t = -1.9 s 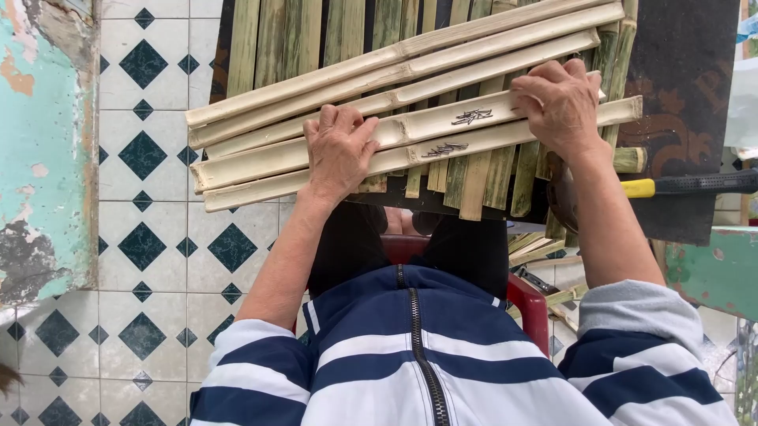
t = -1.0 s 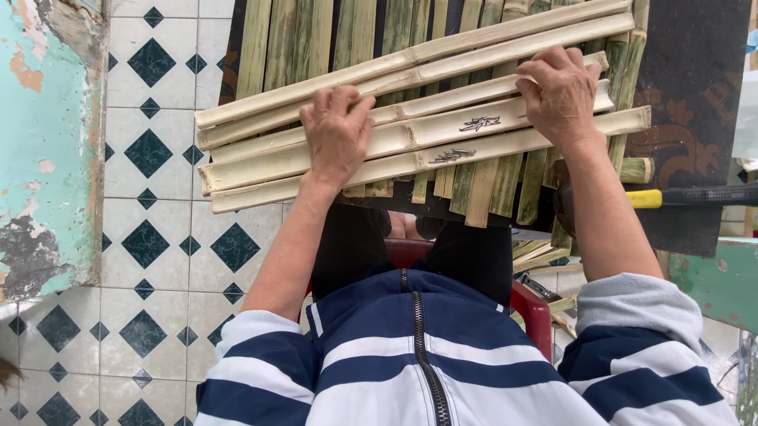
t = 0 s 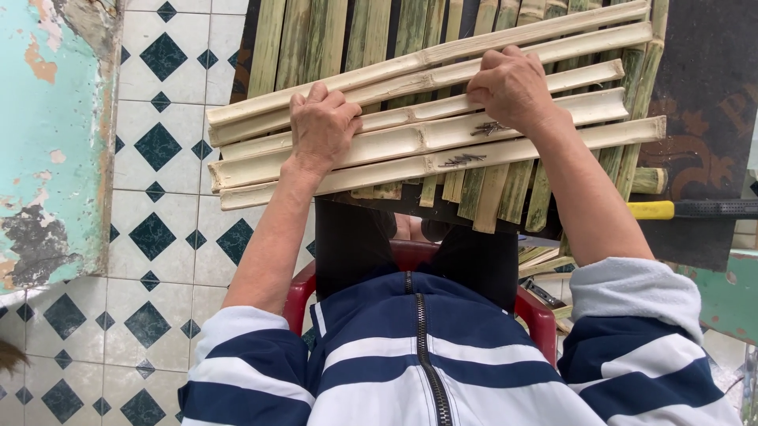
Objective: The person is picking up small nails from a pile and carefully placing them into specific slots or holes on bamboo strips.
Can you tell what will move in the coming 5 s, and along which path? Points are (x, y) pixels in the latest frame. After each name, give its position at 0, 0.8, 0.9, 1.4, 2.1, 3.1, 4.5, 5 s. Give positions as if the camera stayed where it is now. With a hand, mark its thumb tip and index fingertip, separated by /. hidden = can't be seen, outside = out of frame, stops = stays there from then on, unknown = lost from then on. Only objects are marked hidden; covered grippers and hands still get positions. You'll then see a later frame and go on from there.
short narrow pale bamboo strip: (419, 112) (423, 115) (424, 116) (428, 113) (431, 114) (448, 112) stops
wide pale bamboo strip: (420, 138) (420, 138) (420, 138) (420, 138) (428, 145) (441, 138) stops
long slim pale bamboo strip: (442, 162) (442, 162) (442, 162) (442, 162) (442, 162) (442, 162) (452, 166) (467, 162)
left hand: (360, 118)/(355, 118) (379, 119)/(373, 117) (382, 118)/(378, 114) (380, 129)/(377, 132) (365, 156)/(374, 135) (362, 157)/(377, 142) (379, 189)/(390, 178) (394, 181)/(401, 176)
right hand: (467, 89)/(471, 96) (487, 94)/(494, 99) (486, 96)/(495, 99) (497, 88)/(500, 91) (501, 86)/(503, 95) (518, 93)/(513, 96) (555, 113)/(567, 99) (564, 117)/(571, 101)

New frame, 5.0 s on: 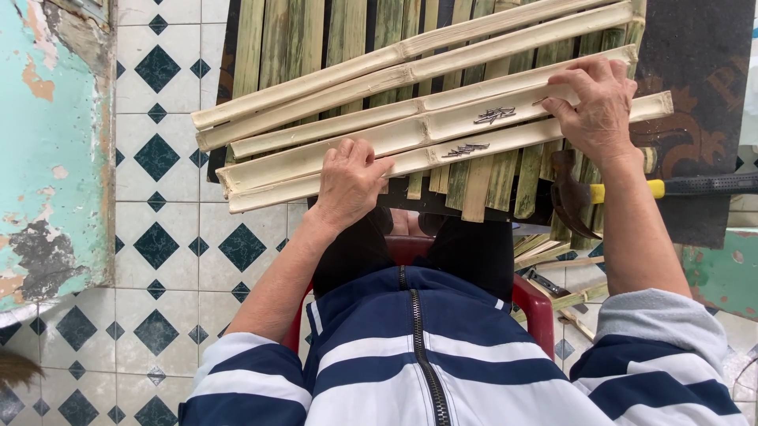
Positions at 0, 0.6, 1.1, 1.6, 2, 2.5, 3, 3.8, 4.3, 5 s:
long pale bent bamboo strip: (404, 50) (404, 50) (404, 50) (404, 50) (419, 61) (421, 67) (422, 66) (421, 64) (419, 64) (413, 67)
long pale bamboo strip: (411, 72) (411, 74) (415, 83) (418, 88) (421, 88) (415, 88) stops
left hand: (378, 175)/(384, 170) (375, 97)/(363, 87) (382, 86)/(379, 85) (378, 74)/(370, 57) (406, 68)/(404, 60) (405, 69)/(409, 65) (400, 68)/(404, 71) (395, 70)/(405, 71) (411, 92)/(404, 71) (426, 172)/(417, 118)
right hand: (545, 102)/(551, 86) (470, 62)/(475, 52) (475, 66)/(475, 67) (476, 75)/(472, 61) (477, 73)/(482, 66) (455, 73)/(460, 83) (458, 72)/(463, 80) (453, 86)/(456, 72) (451, 85)/(445, 65) (440, 146)/(434, 126)

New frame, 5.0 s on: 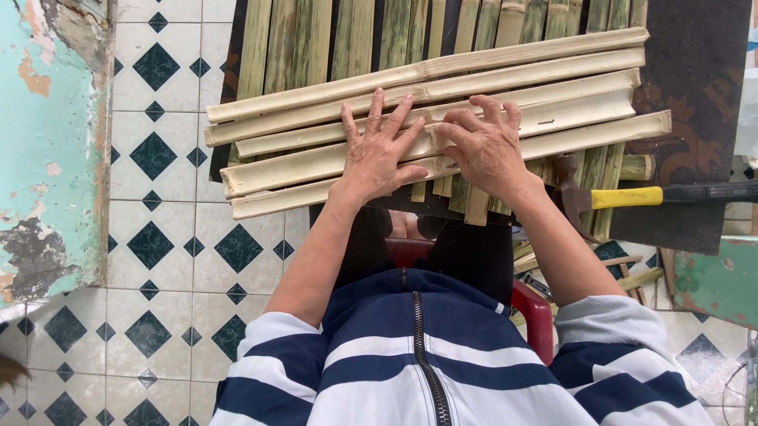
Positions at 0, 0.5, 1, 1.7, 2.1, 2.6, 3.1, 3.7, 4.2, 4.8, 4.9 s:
left hand: (431, 175)/(423, 121) (432, 193)/(426, 124) (438, 186)/(434, 123) (440, 175)/(433, 122) stops
right hand: (446, 150)/(439, 130) (458, 136)/(458, 124) (547, 133)/(552, 130) (546, 112)/(560, 125) (509, 148)/(519, 154) (508, 149)/(512, 150) (489, 153)/(492, 155) (470, 157)/(474, 156) (463, 168)/(476, 153) (466, 156)/(473, 155) (473, 152)/(477, 153)

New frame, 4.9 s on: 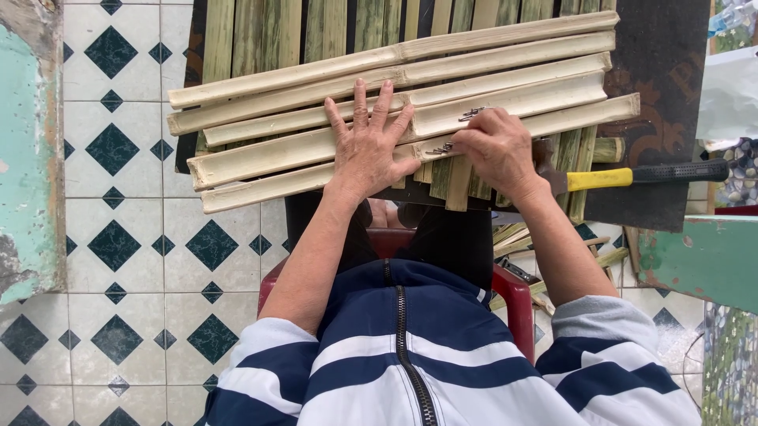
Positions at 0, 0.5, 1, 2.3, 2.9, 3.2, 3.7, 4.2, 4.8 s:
left hand: (423, 163)/(412, 106) (421, 163)/(412, 107) (422, 163)/(410, 111) (424, 163)/(411, 111) (424, 161)/(412, 113) (438, 118)/(432, 127) (439, 105)/(446, 116) (444, 122)/(439, 120) (468, 140)/(458, 144)
right hand: (452, 138)/(456, 138) (481, 109)/(476, 103) (491, 109)/(496, 119) (496, 110)/(503, 115) (491, 108)/(500, 112) (492, 102)/(497, 107) (487, 107)/(492, 108) (486, 135)/(493, 137) (480, 142)/(482, 141)

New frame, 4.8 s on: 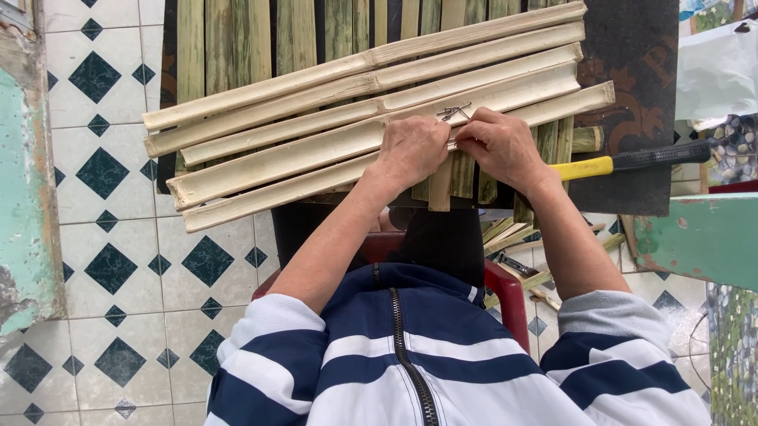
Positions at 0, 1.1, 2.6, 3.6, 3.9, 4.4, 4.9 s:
left hand: (445, 139)/(435, 144) (429, 126)/(424, 128) (432, 120)/(426, 125) (420, 125)/(422, 129) (421, 137)/(427, 136) (425, 112)/(430, 117) (432, 111)/(437, 117)
right hand: (457, 140)/(458, 139) (464, 114)/(468, 113) (466, 116)/(470, 118) (451, 121)/(458, 127) (461, 118)/(465, 124) (467, 106)/(471, 108) (475, 108)/(480, 112)

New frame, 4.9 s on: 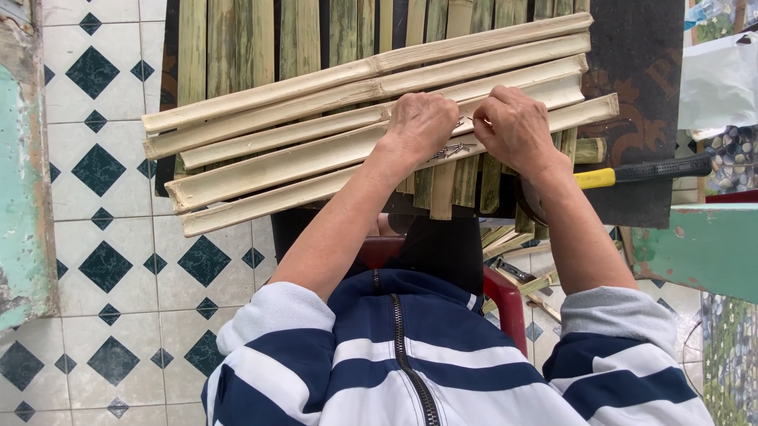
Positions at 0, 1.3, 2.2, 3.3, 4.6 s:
bunch of small nails: (459, 121) (456, 124) hidden (450, 122) (458, 146)
left hand: (436, 119)/(441, 125) (420, 133)/(418, 148) (439, 112)/(443, 124) (421, 131)/(412, 144) (439, 119)/(440, 129)
right hand: (480, 118)/(485, 122) (467, 119)/(470, 121) (466, 115)/(474, 118) (458, 116)/(469, 119) (479, 141)/(488, 143)

